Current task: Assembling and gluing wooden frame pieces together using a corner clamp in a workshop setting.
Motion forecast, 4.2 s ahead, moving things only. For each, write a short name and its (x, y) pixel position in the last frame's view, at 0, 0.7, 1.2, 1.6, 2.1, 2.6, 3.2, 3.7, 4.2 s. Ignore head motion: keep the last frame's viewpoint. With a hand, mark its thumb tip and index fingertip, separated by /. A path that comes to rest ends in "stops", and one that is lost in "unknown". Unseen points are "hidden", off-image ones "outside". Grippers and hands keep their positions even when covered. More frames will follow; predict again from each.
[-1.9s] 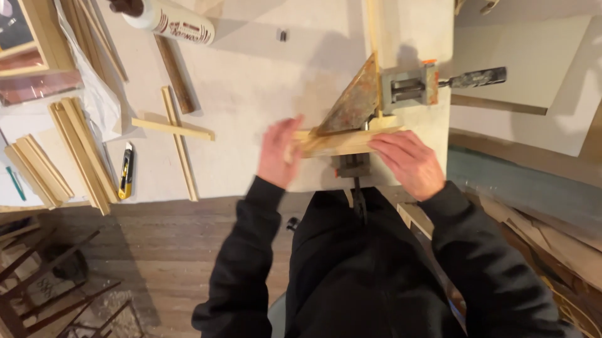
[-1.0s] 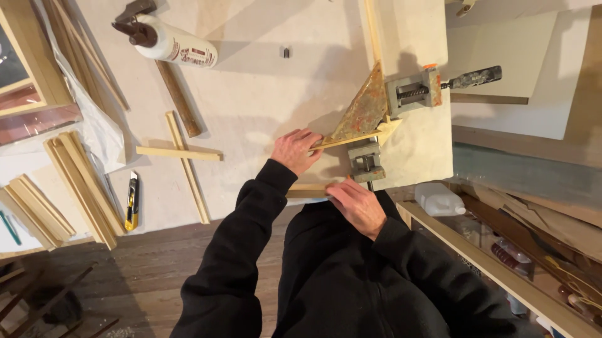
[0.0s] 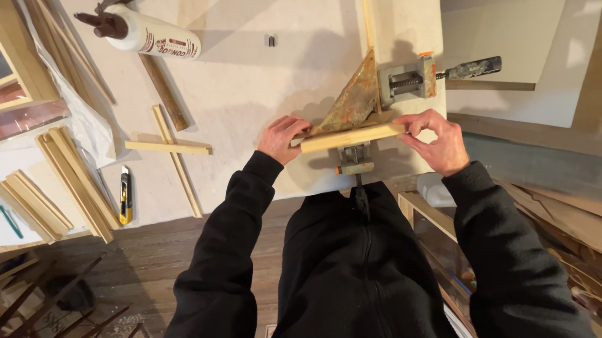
thick wooden strip: (354, 137) (361, 132) (328, 98) (227, 112) (230, 112) (230, 112) (248, 114) (333, 132) (335, 130)
short thin mitered wooden strip: (327, 133) (331, 129) (334, 126) (344, 123) (326, 126) (325, 125) (331, 135) stops
left hand: (305, 140)/(306, 128) (304, 133)/(307, 120) (310, 133)/(309, 120) (308, 137)/(302, 120) (304, 130)/(305, 119) (303, 131)/(302, 124) (238, 138)/(245, 111) (318, 143)/(335, 124) (321, 145)/(333, 132)
right hand: (402, 136)/(419, 135) (411, 138)/(418, 136) (383, 119)/(391, 107) (263, 108)/(254, 102) (360, 99)/(330, 93) (356, 102)/(330, 94) (414, 135)/(414, 106) (380, 134)/(379, 118) (381, 134)/(379, 118)

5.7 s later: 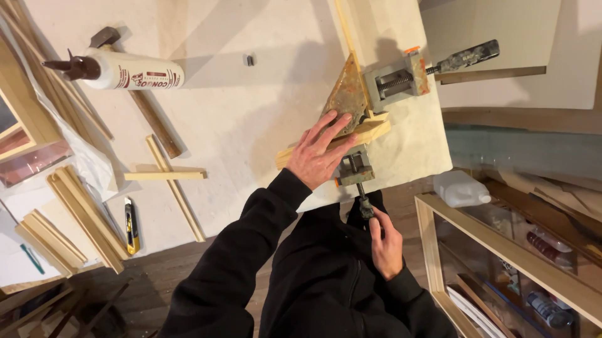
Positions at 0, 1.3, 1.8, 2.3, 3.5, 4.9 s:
thick wooden strip: (335, 145) (330, 162) stops
long thin wooden strip: (350, 45) (350, 45) (350, 45) (350, 45) (350, 56) (346, 61)
dark clamp screw handle: (369, 213) (362, 228) (365, 221) (366, 222) (373, 231) (373, 231)
dark clamp screw handle: (469, 56) (469, 56) (469, 56) (469, 56) hidden (463, 80)
left hand: (340, 153)/(354, 137) (361, 169)/(359, 137) (375, 157)/(346, 116) (375, 156)/(344, 118) (375, 163)/(371, 135) (373, 162)/(370, 136)
right hand: (373, 220)/(375, 207) (368, 231)/(370, 221) (345, 221)/(357, 229) (352, 226)/(369, 233) (344, 45)/(344, 48) (465, 82)/(453, 72)

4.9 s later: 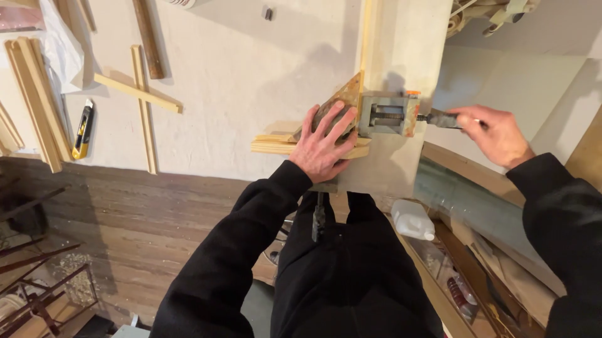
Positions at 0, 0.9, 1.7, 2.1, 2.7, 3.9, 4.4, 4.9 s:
left hand: (347, 161)/(355, 136) (349, 164)/(355, 137) (350, 163)/(355, 138) (338, 147)/(333, 107) (336, 217)/(324, 216) (351, 174)/(350, 127) (348, 162)/(350, 126) (322, 200)/(304, 184)
right hand: (458, 124)/(452, 111) (472, 107)/(471, 119) (468, 106)/(460, 112) (460, 117)/(460, 109) (441, 125)/(456, 114) (446, 128)/(458, 113) (439, 120)/(450, 110) (441, 121)/(454, 110)

